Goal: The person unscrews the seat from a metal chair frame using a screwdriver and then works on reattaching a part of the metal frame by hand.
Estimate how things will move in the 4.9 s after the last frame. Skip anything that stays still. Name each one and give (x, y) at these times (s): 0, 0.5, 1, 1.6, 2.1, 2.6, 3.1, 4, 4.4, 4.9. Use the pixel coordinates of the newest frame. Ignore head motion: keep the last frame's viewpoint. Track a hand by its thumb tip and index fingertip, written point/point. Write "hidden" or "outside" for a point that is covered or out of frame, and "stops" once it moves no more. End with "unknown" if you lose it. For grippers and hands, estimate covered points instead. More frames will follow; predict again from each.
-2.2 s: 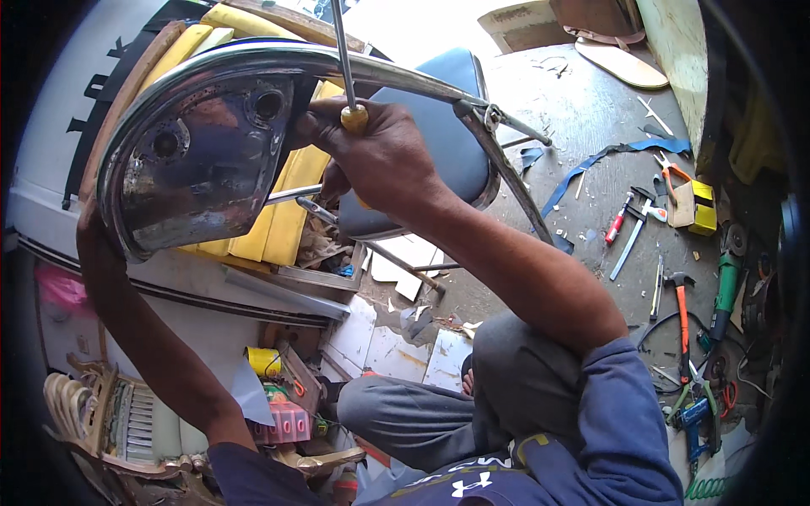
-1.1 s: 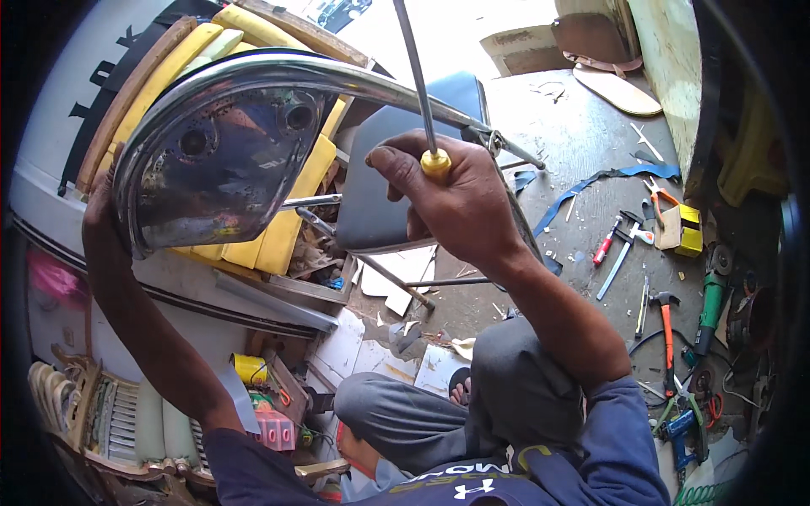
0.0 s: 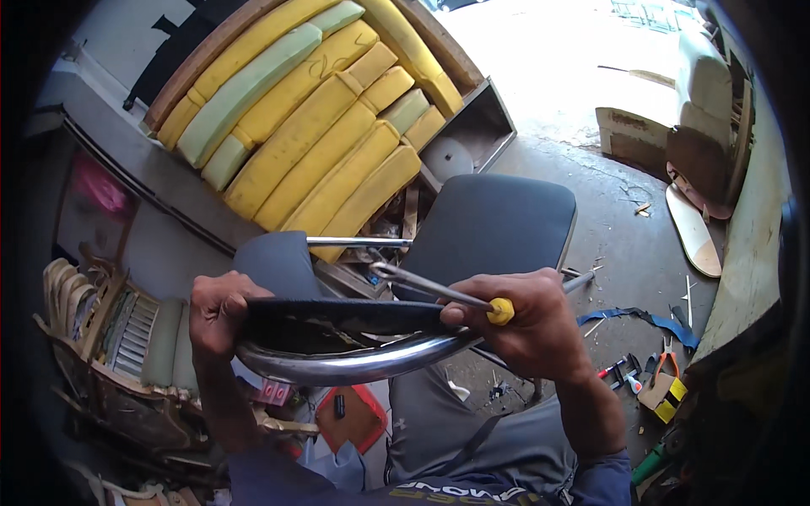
chrome folding chair with black seat: (437, 266) (399, 257) (372, 260) (374, 284) (377, 302) (427, 320) (435, 295) (448, 315) (467, 298) (522, 275)
yellow-handled screwdriver: (494, 309) (501, 302) (510, 307) (513, 307) (504, 335) (550, 354) (618, 197) (496, 271) (490, 382) (496, 379)
black padded backrest panel: (348, 314) (340, 312) (337, 313) (342, 333) (351, 323) (414, 319) hidden hidden hidden hidden
left hand: (237, 297)/(267, 304) (237, 303)/(276, 302) (239, 312)/(277, 303) (246, 327)/(278, 310) (284, 348)/(274, 310) (347, 344)/(370, 324) (232, 272)/(235, 247) (383, 340)/(386, 334) (403, 375)/(406, 363) (436, 368)/(431, 353)
right hand: (446, 313)/(446, 301) (447, 311)/(446, 299) (452, 320)/(448, 302) (454, 323)/(453, 317) (452, 359)/(451, 309) (517, 337)/(551, 313) (564, 236)/(565, 221) (486, 277)/(494, 272) (467, 384)/(474, 383) (479, 374)/(485, 370)

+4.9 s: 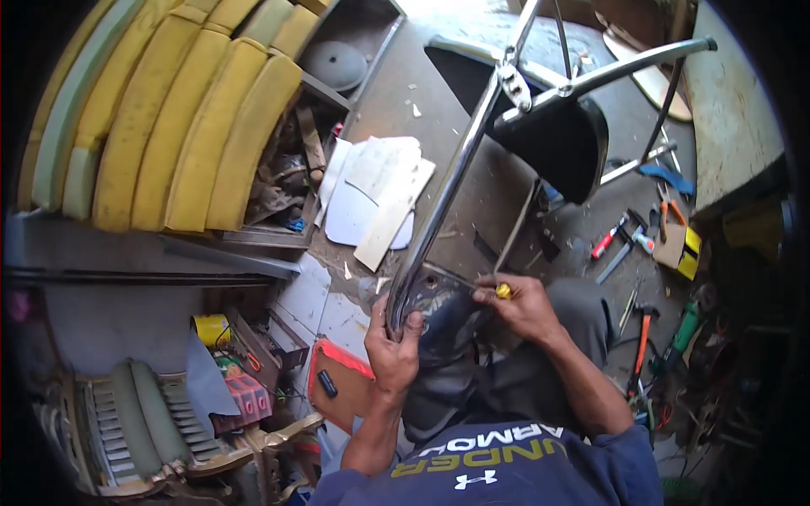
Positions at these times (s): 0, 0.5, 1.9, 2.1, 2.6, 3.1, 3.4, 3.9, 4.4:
yellow-handled screwdriver: (499, 290) (481, 284) (480, 259) (480, 262) (478, 261) (477, 258) (474, 261) stops
left hand: (414, 309)/(397, 291) (407, 296)/(382, 263) (419, 298)/(403, 265) (413, 294)/(391, 267) (409, 297)/(390, 273) (412, 295)/(401, 277) (369, 279)/(397, 275) (374, 272)/(401, 279) (380, 264)/(405, 271)
right hand: (475, 293)/(477, 283) (456, 283)/(459, 276) (450, 265)/(466, 281) (451, 263)/(468, 282) (448, 269)/(469, 287) (447, 273)/(472, 289) (446, 273)/(470, 287) (448, 273)/(464, 282) (451, 271)/(459, 272)

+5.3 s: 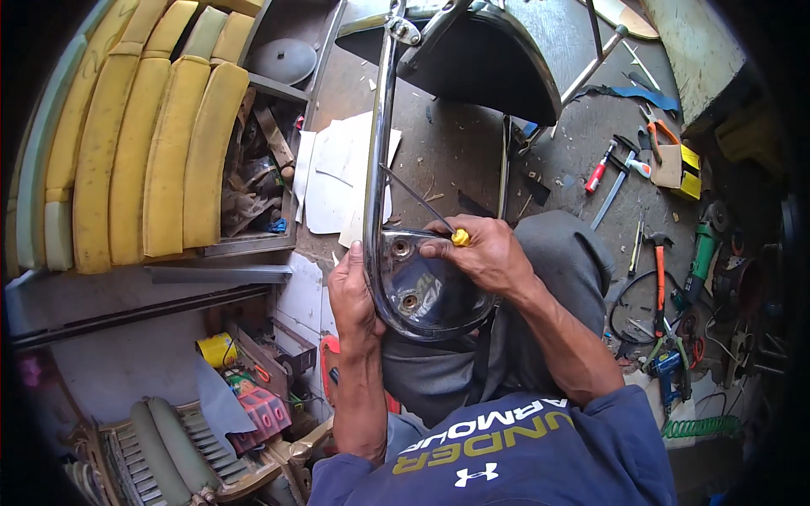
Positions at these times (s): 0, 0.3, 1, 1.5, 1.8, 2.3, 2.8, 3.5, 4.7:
chrome folding chair with black seat: (437, 95) (436, 97) (438, 89) (435, 96) (433, 94) (457, 94) (427, 204) (421, 209) (407, 100)
yellow-handled screwdriver: (458, 235) (460, 236) (457, 236) (461, 236) (463, 233) (467, 228) (641, 300) (520, 279) (542, 211)
left hand: (353, 242)/(382, 242) (351, 245)/(382, 245) (367, 255)/(384, 246) (404, 263)/(401, 246) (408, 263)/(409, 250) (400, 258)/(401, 246) (371, 223)/(367, 215) (372, 216)/(373, 210) (397, 221)/(398, 211)
right hand: (426, 250)/(430, 233) (427, 251)/(429, 234) (425, 250)/(431, 236) (427, 247)/(432, 235) (428, 248)/(435, 240) (444, 237)/(451, 217) (637, 290)/(636, 289) (524, 287)/(523, 278) (539, 236)/(542, 226)

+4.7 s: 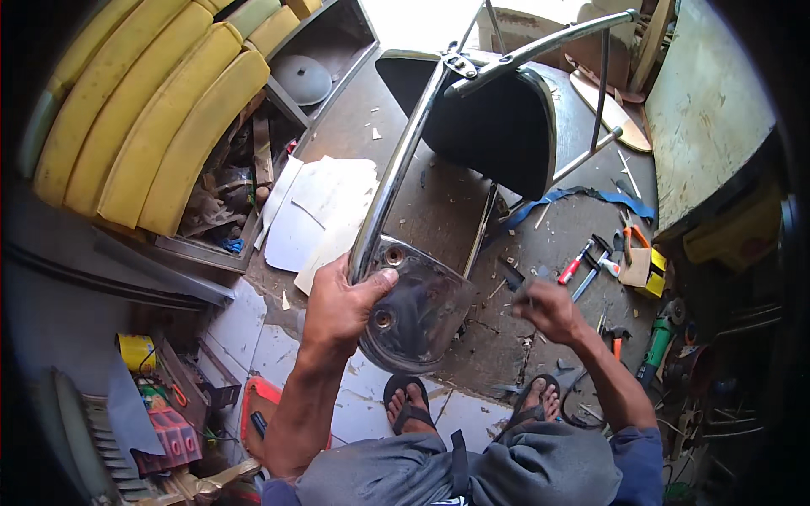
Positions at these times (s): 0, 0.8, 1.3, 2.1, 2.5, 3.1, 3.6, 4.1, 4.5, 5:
chrome folding chair with black seat: (443, 152) (434, 145) (427, 141) (434, 145) (434, 143) (438, 137) (422, 157) (416, 152) stops
yellow-handled screwdriver: (521, 293) (409, 233) (418, 291) (420, 281) (420, 248) (438, 230) (597, 305) (511, 272) (505, 277) (508, 268)
left hand: (394, 273)/(395, 263) (414, 272)/(401, 272) (413, 272)/(406, 264) (415, 277)/(414, 265) (416, 274)/(410, 264) (421, 271)/(416, 259) (417, 278)/(416, 268) (415, 278)/(412, 270) (419, 276)/(416, 266) (420, 275)/(419, 263)
right hand: (515, 318)/(519, 308) (427, 262)/(422, 250) (438, 282)/(408, 257) (430, 290)/(407, 258) (423, 269)/(419, 250) (416, 252)/(435, 247) (575, 334)/(582, 274) (548, 286)/(523, 272) (538, 290)/(514, 272) (545, 286)/(513, 268)

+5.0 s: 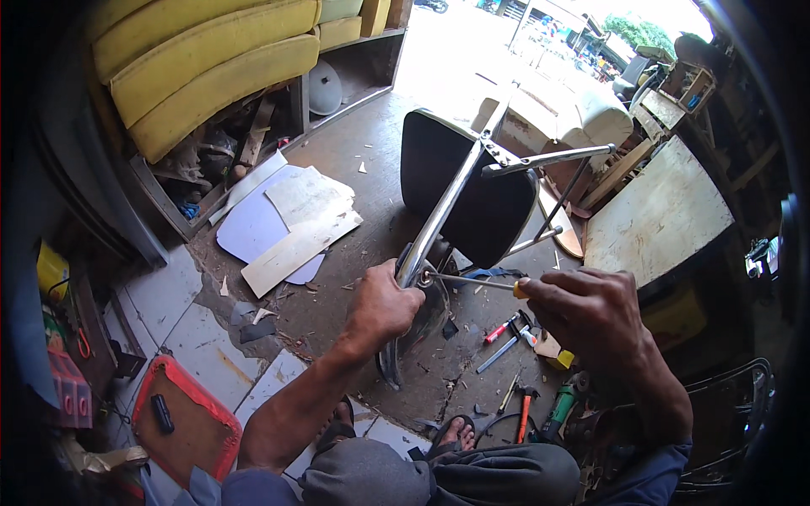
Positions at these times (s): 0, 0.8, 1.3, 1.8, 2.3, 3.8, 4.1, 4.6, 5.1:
yellow-handled screwdriver: (519, 288) (504, 287) (464, 255) (498, 274) (500, 287) (510, 285) (506, 285) (515, 296) (510, 292)
right hand: (538, 304)/(525, 288) (526, 292)/(526, 281) (505, 261)/(511, 249) (527, 282)/(527, 277) (526, 293)/(525, 279) (534, 307)/(535, 291) (527, 300)/(521, 276) (533, 298)/(530, 285) (530, 307)/(526, 283)

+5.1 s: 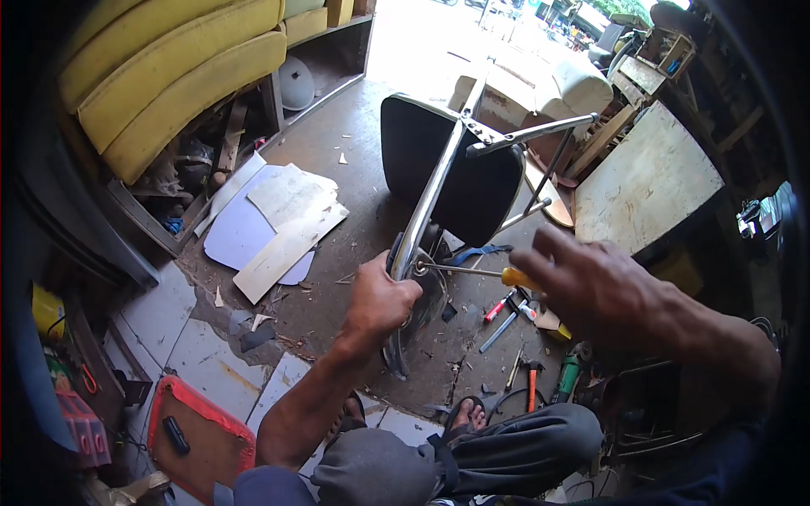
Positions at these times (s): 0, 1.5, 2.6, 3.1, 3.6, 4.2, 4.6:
chrome folding chair with black seat: (435, 185) (420, 194) (414, 205) (420, 203) (435, 191) stops
yellow-handled screwdriver: (510, 276) (525, 265) (563, 279) (547, 284) (520, 266) (522, 258) (509, 244)
black padded backrest panel: (394, 249) (410, 277) (431, 281) (428, 279) (404, 270) (401, 269) (395, 264)
left hand: (411, 286)/(416, 273) (447, 353)/(401, 259) (441, 342)/(421, 254) (450, 347)/(432, 258) (420, 345)/(423, 285) (420, 338)/(424, 290) (414, 332)/(420, 283)
right hand: (532, 288)/(526, 265) (555, 279)/(539, 251) (574, 299)/(574, 273) (564, 295)/(561, 286) (537, 278)/(533, 261) (536, 266)/(539, 255) (546, 254)/(532, 225)

